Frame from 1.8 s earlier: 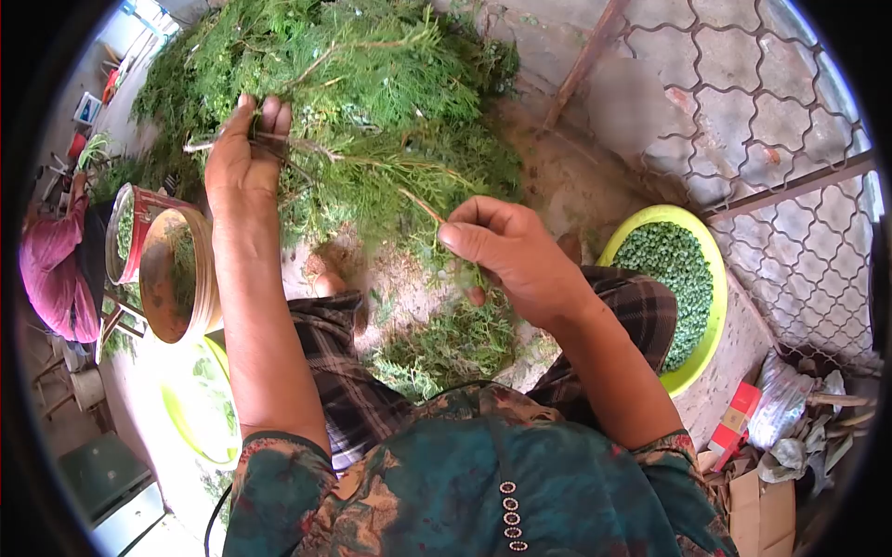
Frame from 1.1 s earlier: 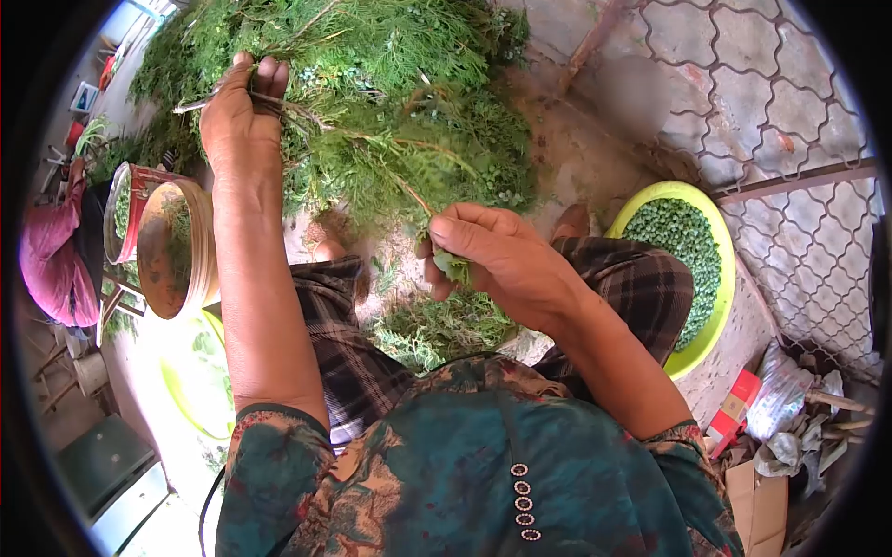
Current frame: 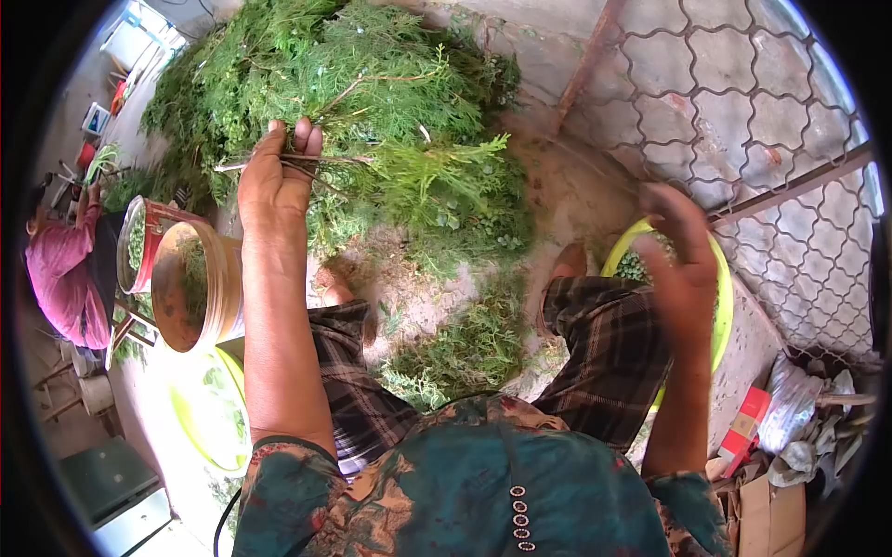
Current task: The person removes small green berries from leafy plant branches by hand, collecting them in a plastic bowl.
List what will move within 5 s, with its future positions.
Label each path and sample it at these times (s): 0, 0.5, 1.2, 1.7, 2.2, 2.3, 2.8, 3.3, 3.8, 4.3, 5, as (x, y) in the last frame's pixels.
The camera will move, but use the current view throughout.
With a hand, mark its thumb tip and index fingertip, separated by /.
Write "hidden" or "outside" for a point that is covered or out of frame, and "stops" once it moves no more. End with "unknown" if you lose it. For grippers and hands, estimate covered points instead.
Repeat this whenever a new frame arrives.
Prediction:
leafy green cypress branch: (383, 156) (424, 175) (440, 161) (426, 127) (365, 123) (393, 130) (441, 154) (414, 186) (405, 159) (382, 179) (387, 169)
handful of small green berries: hidden hidden hidden (503, 136) (660, 106) (613, 103) hidden hidden hidden (570, 138) (509, 173)
left hand: (273, 128)/(279, 127) (324, 118)/(340, 125) (444, 156)/(444, 159) (436, 141)/(432, 152) (348, 131)/(337, 157) (372, 131)/(370, 151) (416, 164)/(411, 181) (397, 158)/(390, 152) (399, 170)/(385, 151) (365, 154)/(355, 138) (369, 143)/(366, 139)
right hand: (636, 239)/(653, 191) (439, 178)/(439, 169) (516, 103)/(503, 108) (469, 151)/(491, 122) (666, 76)/(653, 80) (632, 79)/(616, 87) (531, 105)/(485, 149) (558, 122)/(555, 121) (478, 154)/(470, 174) (566, 107)/(553, 123) (501, 139)/(494, 156)

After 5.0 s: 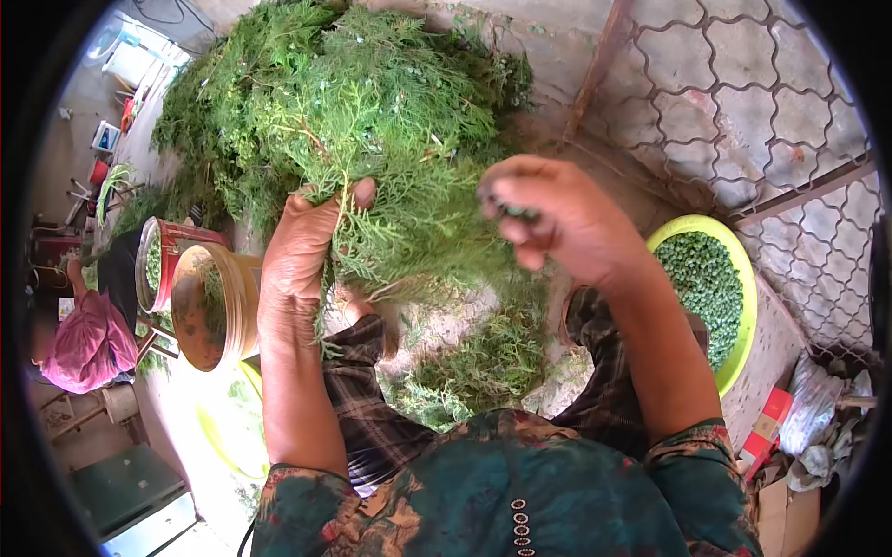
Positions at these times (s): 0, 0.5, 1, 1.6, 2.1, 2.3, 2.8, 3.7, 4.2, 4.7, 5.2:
leafy green cypress branch: (387, 209) (410, 197) (381, 179) (414, 167) (354, 136) (361, 155) (359, 177) (303, 180) (329, 254) (359, 276) (352, 190)
handful of small green berries: (519, 212) (671, 170) (760, 153) hidden hidden hidden hidden hidden hidden hidden hidden
left hand: (365, 184)/(363, 176) (395, 184)/(389, 172) (351, 172)/(368, 151) (384, 170)/(416, 137) (314, 157)/(326, 145) (301, 162)/(309, 147) (319, 164)/(324, 144) (237, 174)/(244, 158) (216, 178)/(243, 171) (239, 177)/(266, 159) (300, 177)/(327, 164)
right hand: (507, 175)/(502, 191) (487, 190)/(482, 204) (768, 150)/(756, 143) (636, 231)/(629, 207) (387, 247)/(399, 231) (487, 122)/(489, 123) (441, 147)/(435, 166) (492, 123)/(477, 130) (539, 107)/(532, 110) (442, 191)/(431, 183) (408, 195)/(418, 178)

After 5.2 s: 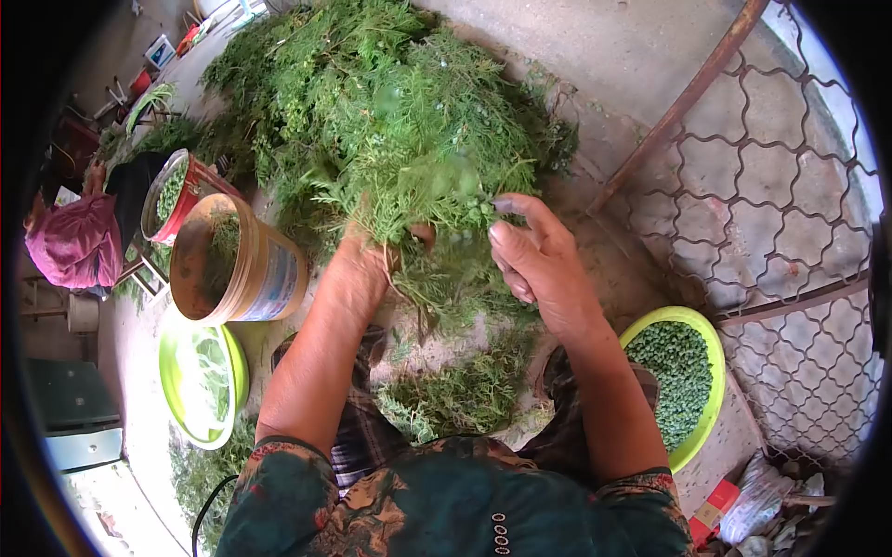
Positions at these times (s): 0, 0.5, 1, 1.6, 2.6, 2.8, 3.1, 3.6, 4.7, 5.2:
leafy green cypress branch: (418, 202) (450, 230) (473, 251) (526, 244) (506, 292) (481, 287) (455, 295) (440, 286) (421, 264) (406, 261)
handful of small green berries: hidden hidden hidden (575, 217) (650, 210) (662, 209) (588, 231) hidden hidden hidden
left hand: (374, 172)/(405, 170) (426, 201)/(449, 206) (437, 214)/(463, 222) (476, 208)/(442, 159) (539, 230)/(525, 230) (493, 218)/(486, 219) (459, 175)/(479, 197) (417, 166)/(429, 169) (399, 166)/(412, 160) (364, 154)/(381, 146)
right hand: (497, 227)/(492, 214) (531, 196)/(532, 184) (516, 226)/(512, 205) (585, 179)/(572, 205) (597, 191)/(589, 199) (681, 187)/(668, 192) (597, 204)/(586, 212) (490, 265)/(496, 257) (475, 240)/(469, 263) (489, 247)/(484, 275)

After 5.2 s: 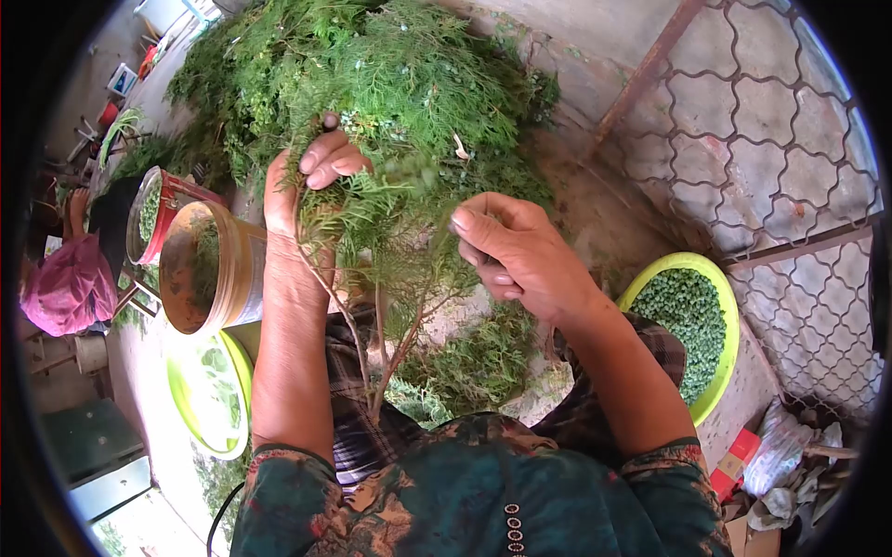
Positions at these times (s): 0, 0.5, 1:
leafy green cypress branch: (376, 237) (391, 239) (409, 239)
left hand: (313, 128)/(328, 116) (346, 127)/(374, 110) (371, 126)/(397, 111)
right hand: (465, 207)/(464, 240) (461, 220)/(464, 251) (485, 196)/(477, 246)

